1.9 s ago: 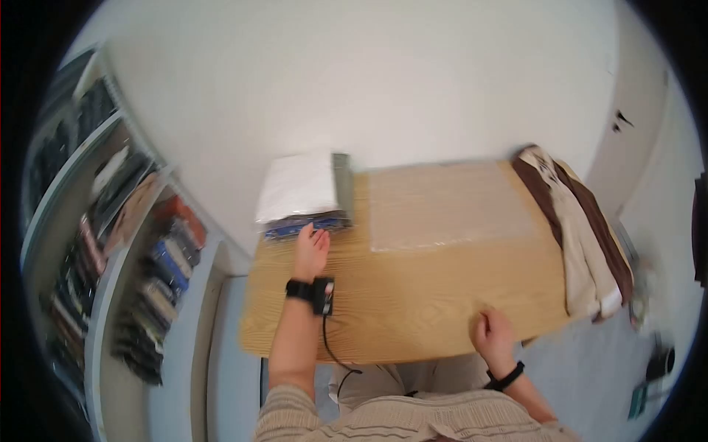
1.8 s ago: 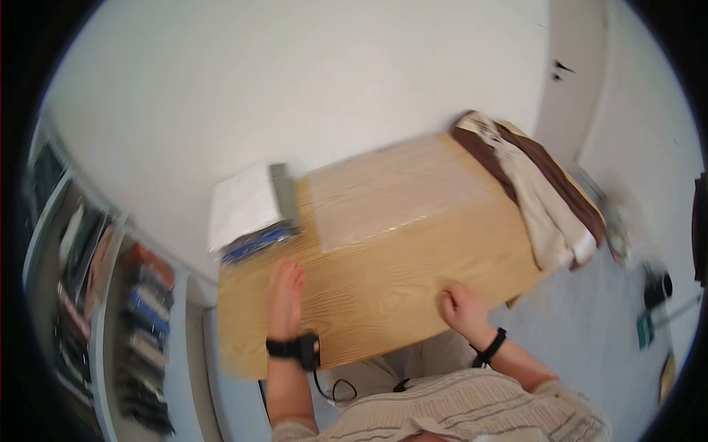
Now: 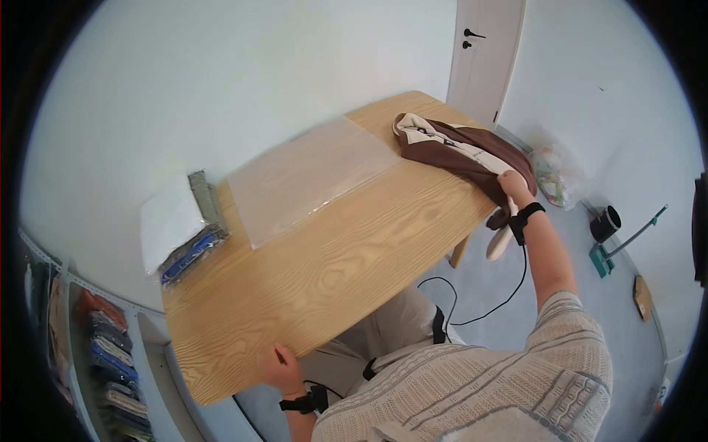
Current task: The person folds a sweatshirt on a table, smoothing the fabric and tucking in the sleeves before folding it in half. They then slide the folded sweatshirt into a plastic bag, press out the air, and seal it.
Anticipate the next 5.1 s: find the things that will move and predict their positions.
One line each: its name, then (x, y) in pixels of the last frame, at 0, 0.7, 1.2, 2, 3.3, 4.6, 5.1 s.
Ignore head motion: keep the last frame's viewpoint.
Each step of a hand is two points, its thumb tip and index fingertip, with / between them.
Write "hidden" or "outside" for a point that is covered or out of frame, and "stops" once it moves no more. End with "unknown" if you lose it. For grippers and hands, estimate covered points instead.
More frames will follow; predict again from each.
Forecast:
beige sweatshirt with brown sleeves: (473, 158) (474, 146) (549, 136) (353, 219) (423, 124) (345, 223) (305, 232)
left hand: (278, 344)/(281, 355) (275, 344)/(277, 350) (311, 307)/(308, 297) (91, 279)/(86, 238) (304, 42)/(299, 31) (289, 357)/(273, 333) (267, 370)/(266, 363)
right hand: (497, 182)/(500, 179) (475, 140)/(471, 136) (613, 55)/(594, 47) (593, 20)/(571, 15) (460, 162)/(448, 160) (508, 200)/(503, 202) (364, 213)/(347, 196)

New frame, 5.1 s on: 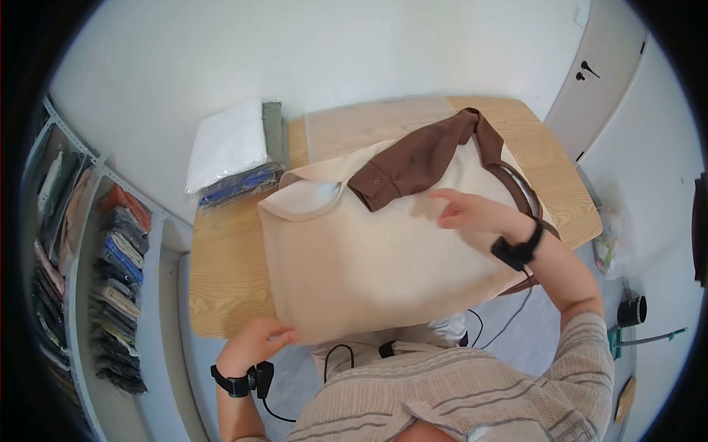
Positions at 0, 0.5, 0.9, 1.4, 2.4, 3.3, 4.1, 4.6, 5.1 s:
beige sweatshirt with brown sleeves: (398, 238) (395, 225) (412, 204) (418, 219) (447, 220) (416, 201) (406, 206) (406, 211) (427, 226)
left hand: (293, 339)/(292, 330) (328, 204)/(326, 179) (323, 175)/(319, 167) (315, 165)/(310, 166) (312, 166)/(305, 165) (312, 155)/(303, 160) (301, 139)/(301, 134) (300, 298)/(303, 266) (317, 325)/(309, 300)
right hand: (444, 224)/(433, 199) (408, 131)/(408, 136) (524, 17)/(522, 15) (476, 183)/(471, 179) (584, 226)/(577, 231) (488, 95)/(489, 104) (483, 106)/(485, 106) (545, 172)/(551, 171) (557, 218)/(563, 218)

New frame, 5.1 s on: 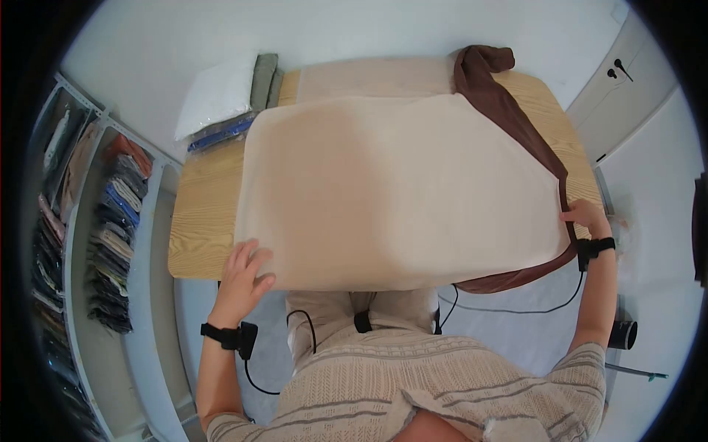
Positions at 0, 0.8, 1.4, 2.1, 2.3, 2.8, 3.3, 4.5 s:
beige sweatshirt with brown sleeves: (404, 193) (408, 191) (411, 187) (394, 183) (397, 182) (426, 172) (434, 210) (422, 204)
left hand: (270, 280)/(266, 254) (314, 107)/(314, 106) (305, 103)/(304, 98) (303, 115)/(315, 101) (304, 114)/(313, 104) (290, 107)/(294, 97) (290, 231)/(299, 213) (295, 227)/(302, 209)
right hand: (562, 215)/(570, 216) (525, 128)/(537, 129) (535, 120)/(542, 119) (477, 60)/(485, 69) (483, 59)/(485, 63) (601, 67)/(597, 64) (547, 253)/(548, 240) (546, 176)/(546, 184)

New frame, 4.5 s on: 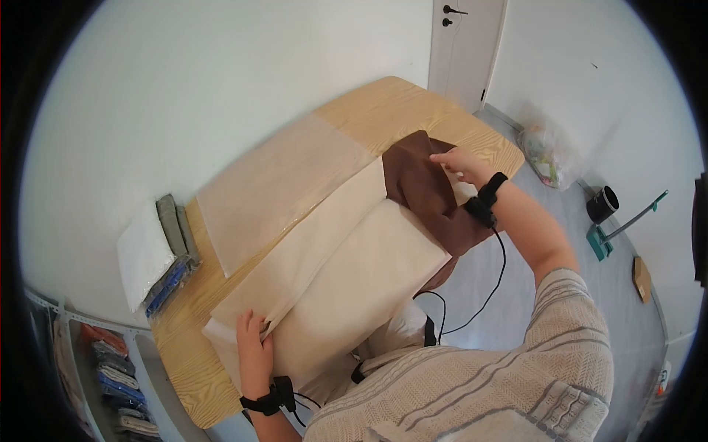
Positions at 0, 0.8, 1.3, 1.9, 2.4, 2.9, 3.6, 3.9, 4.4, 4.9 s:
beige sweatshirt with brown sleeves: (348, 254) (338, 261) (300, 257) (303, 262) (296, 269) (299, 277) (312, 270) (313, 271) (292, 293) (313, 284)
left hand: (265, 337)/(261, 320) (267, 347)/(245, 317) (216, 329)/(202, 301) (193, 316)/(191, 305) (168, 332)/(164, 313) (235, 370)/(231, 345) (230, 371)/(229, 346) (196, 365)/(196, 341) (220, 374)/(215, 352) (215, 370)/(212, 354)
right hand: (434, 158)/(438, 163) (426, 157)/(427, 155) (366, 124)/(370, 123) (344, 155)/(351, 154) (373, 138)/(364, 146) (355, 152)/(349, 160) (380, 188)/(380, 191) (386, 177)/(387, 178) (374, 192)/(368, 189) (407, 183)/(409, 186)

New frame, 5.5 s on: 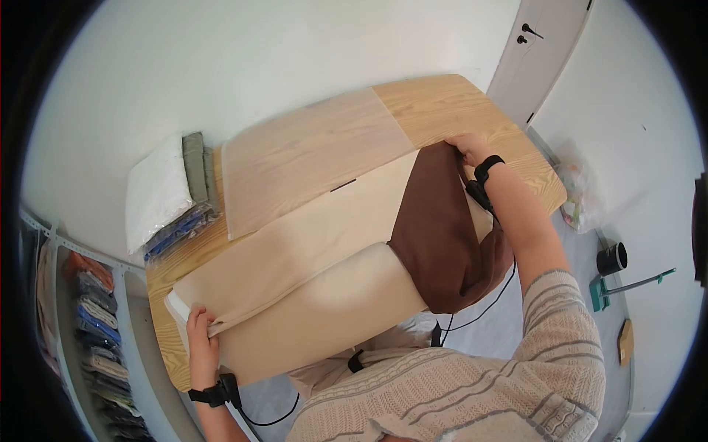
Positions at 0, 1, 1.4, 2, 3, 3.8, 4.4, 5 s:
beige sweatshirt with brown sleeves: (343, 260) (319, 279) (319, 279) (319, 279) (354, 265) (353, 272) (355, 276) (341, 274)
left hand: (212, 336)/(211, 319) (220, 331)/(214, 306) (249, 341)/(241, 317) (287, 326)/(276, 301) (287, 323)/(284, 296) (325, 338)/(310, 309) (216, 372)/(230, 366) (267, 341)/(245, 318)
right hand: (443, 132)/(443, 138) (432, 278)/(416, 247) (426, 283)/(419, 255) (341, 283)/(328, 263) (509, 264)/(499, 260) (409, 300)/(396, 281) (454, 184)/(439, 172) (462, 185)/(446, 170)

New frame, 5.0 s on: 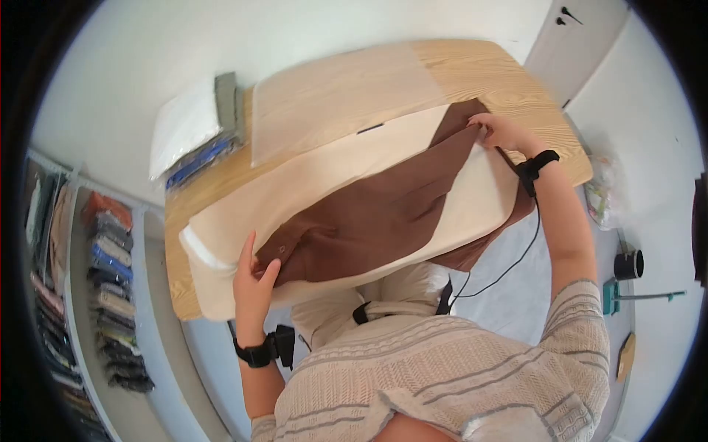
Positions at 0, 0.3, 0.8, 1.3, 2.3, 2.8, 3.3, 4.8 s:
beige sweatshirt with brown sleeves: (360, 210) (372, 203) (365, 194) (366, 196) (339, 208) (340, 213) (340, 213) (353, 182)
left hand: (275, 264)/(257, 240) (290, 266)/(279, 239) (206, 230)/(189, 202) (240, 227)/(235, 217) (249, 216)/(240, 188) (290, 222)/(271, 189) (201, 250)/(197, 232) (240, 157)/(234, 142)
right hand: (489, 138)/(474, 122) (500, 117)/(476, 106) (485, 110)/(468, 107) (468, 104)/(467, 104) (461, 98)/(459, 89) (383, 180)/(377, 148) (478, 174)/(475, 159) (460, 88)/(460, 75)

